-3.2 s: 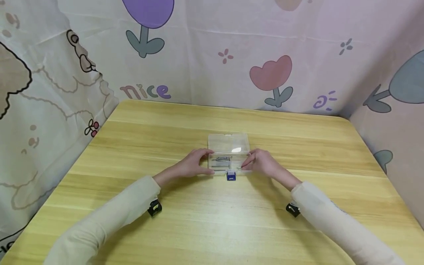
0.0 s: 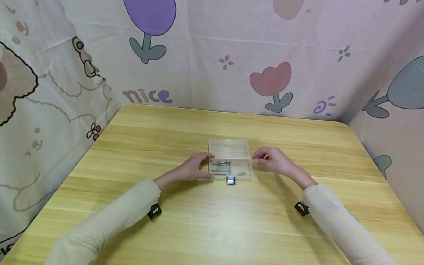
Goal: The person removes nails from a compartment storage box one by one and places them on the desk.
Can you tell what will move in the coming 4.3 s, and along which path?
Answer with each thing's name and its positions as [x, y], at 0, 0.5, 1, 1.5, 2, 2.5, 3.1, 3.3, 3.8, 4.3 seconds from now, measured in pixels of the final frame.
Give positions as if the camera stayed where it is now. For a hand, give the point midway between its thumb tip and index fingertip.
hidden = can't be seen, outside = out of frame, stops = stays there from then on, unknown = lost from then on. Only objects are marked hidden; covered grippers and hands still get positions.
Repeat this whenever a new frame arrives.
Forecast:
short silver nail: [253, 160] [261, 158] [262, 158] [260, 154] stops
right hand: [251, 161] [260, 158] [261, 158] [259, 155] [259, 154] [259, 154] [259, 154] [260, 152] [252, 165] [242, 175]

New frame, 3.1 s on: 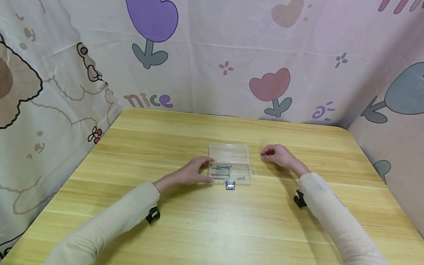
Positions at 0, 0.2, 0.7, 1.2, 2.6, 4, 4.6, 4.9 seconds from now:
right hand: [259, 157] [260, 155] [252, 168] [242, 178] [237, 180] stops

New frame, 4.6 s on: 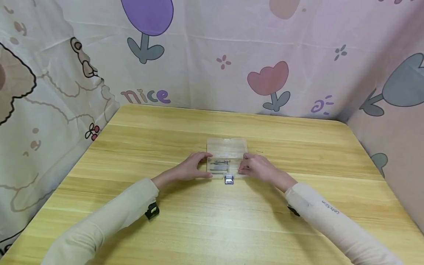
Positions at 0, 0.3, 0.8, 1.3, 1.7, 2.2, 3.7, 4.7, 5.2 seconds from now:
short silver nail: hidden [239, 173] [242, 167] [250, 157] [262, 148] [261, 154] [260, 155] [260, 154] hidden
right hand: [236, 174] [236, 174] [239, 169] [248, 159] [261, 150] [259, 155] [258, 156] [259, 150] [246, 164]

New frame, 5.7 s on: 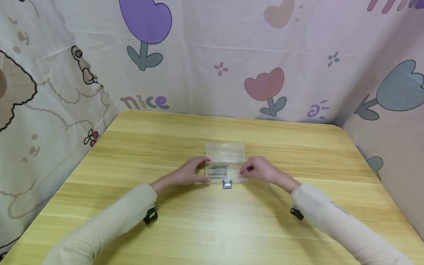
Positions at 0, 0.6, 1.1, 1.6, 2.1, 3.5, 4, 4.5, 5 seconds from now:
short silver nail: hidden hidden hidden [240, 176] [240, 178] [258, 158] [260, 163] stops
right hand: [238, 176] [236, 178] [236, 178] [236, 178] [236, 179] [256, 160] [257, 165] stops

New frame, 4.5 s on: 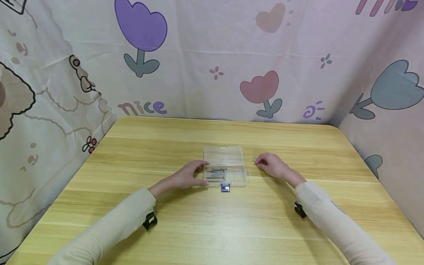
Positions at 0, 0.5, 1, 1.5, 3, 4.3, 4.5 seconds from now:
right hand: [254, 166] [254, 165] [255, 164] [245, 167] [214, 179] stops

